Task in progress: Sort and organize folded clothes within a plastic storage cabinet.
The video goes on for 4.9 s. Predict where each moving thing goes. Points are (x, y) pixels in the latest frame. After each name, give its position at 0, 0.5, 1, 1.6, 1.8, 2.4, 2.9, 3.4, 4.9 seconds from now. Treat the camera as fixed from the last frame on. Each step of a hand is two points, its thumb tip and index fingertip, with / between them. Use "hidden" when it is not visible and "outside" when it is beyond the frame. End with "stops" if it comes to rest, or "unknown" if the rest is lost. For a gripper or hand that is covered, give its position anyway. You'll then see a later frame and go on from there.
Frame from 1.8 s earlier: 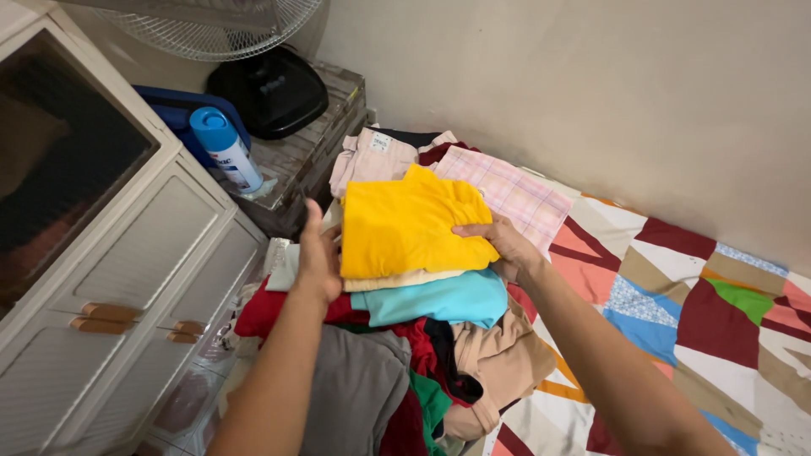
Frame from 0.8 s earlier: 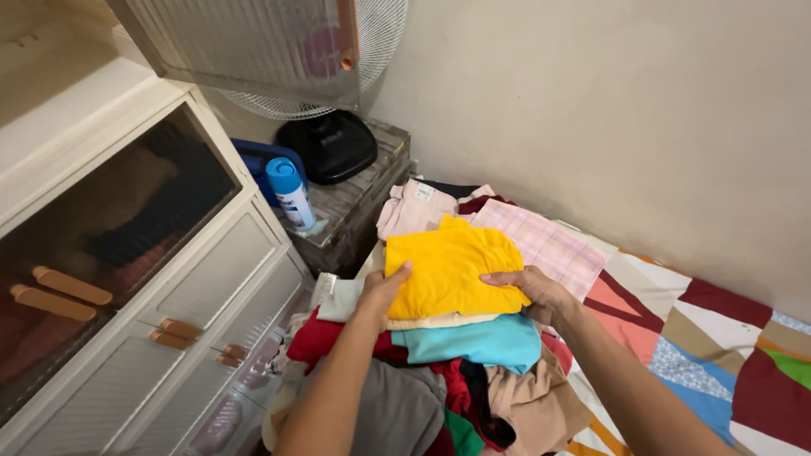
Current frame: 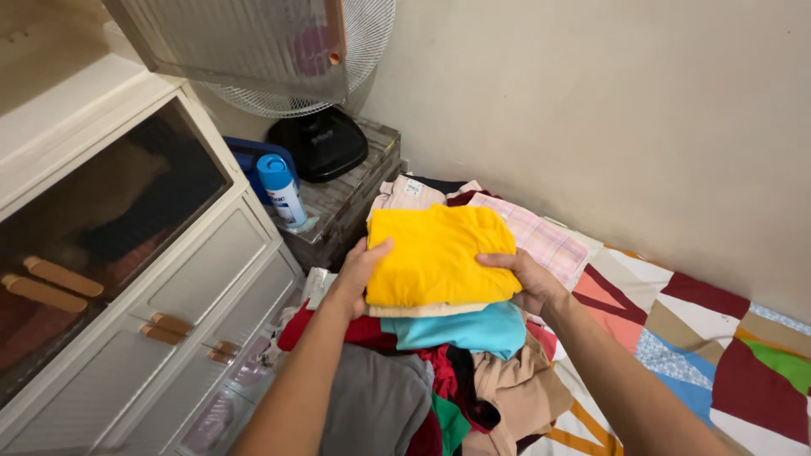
folded yellow and cream clothes stack: (440, 260) (434, 284) (414, 261) (262, 224) (116, 186) hidden hidden hidden hidden
left hand: (389, 244)/(392, 235) (396, 288)/(392, 266) (367, 267)/(364, 237) (186, 234)/(195, 193) outside/(43, 153) unknown
right hand: (481, 260)/(470, 248) (472, 281)/(461, 263) (459, 255)/(447, 240) (358, 210)/(342, 182) (299, 168)/(283, 142) outside unknown

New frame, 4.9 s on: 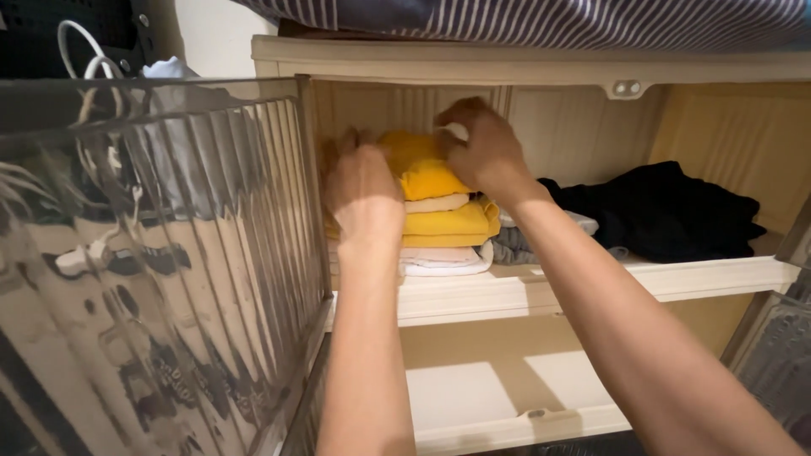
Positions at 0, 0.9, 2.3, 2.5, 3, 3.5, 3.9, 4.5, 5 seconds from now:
folded yellow and cream clothes stack: (412, 171) (418, 174) (436, 213) hidden hidden hidden hidden hidden hidden
left hand: (374, 164)/(373, 153) (395, 152)/(380, 162) outside/(759, 416) outside/(750, 453) outside outside outside outside outside
right hand: (438, 141)/(439, 125) (454, 152)/(456, 153) outside/(757, 425) outside outside outside outside outside outside

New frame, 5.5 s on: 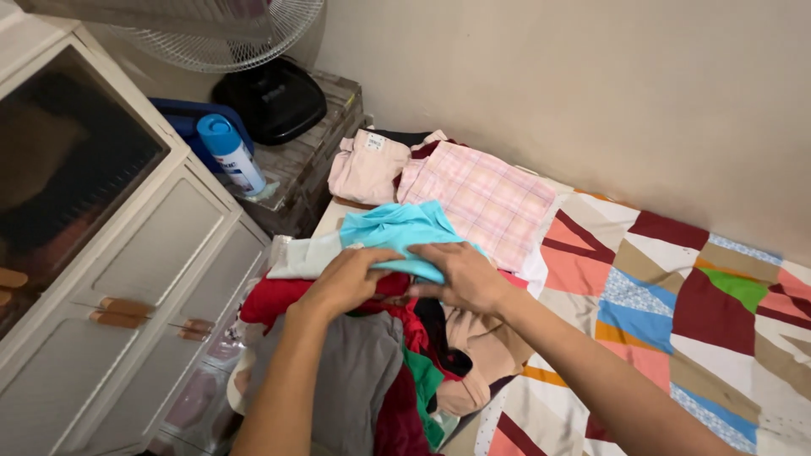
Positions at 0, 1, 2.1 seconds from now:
turquoise shirt: (405, 237) (452, 177) (461, 216)
left hand: (387, 276)/(400, 258) (355, 284)/(351, 255) (356, 263)/(345, 239)
right hand: (413, 289)/(409, 251) (449, 180)/(425, 142) (397, 263)/(389, 225)

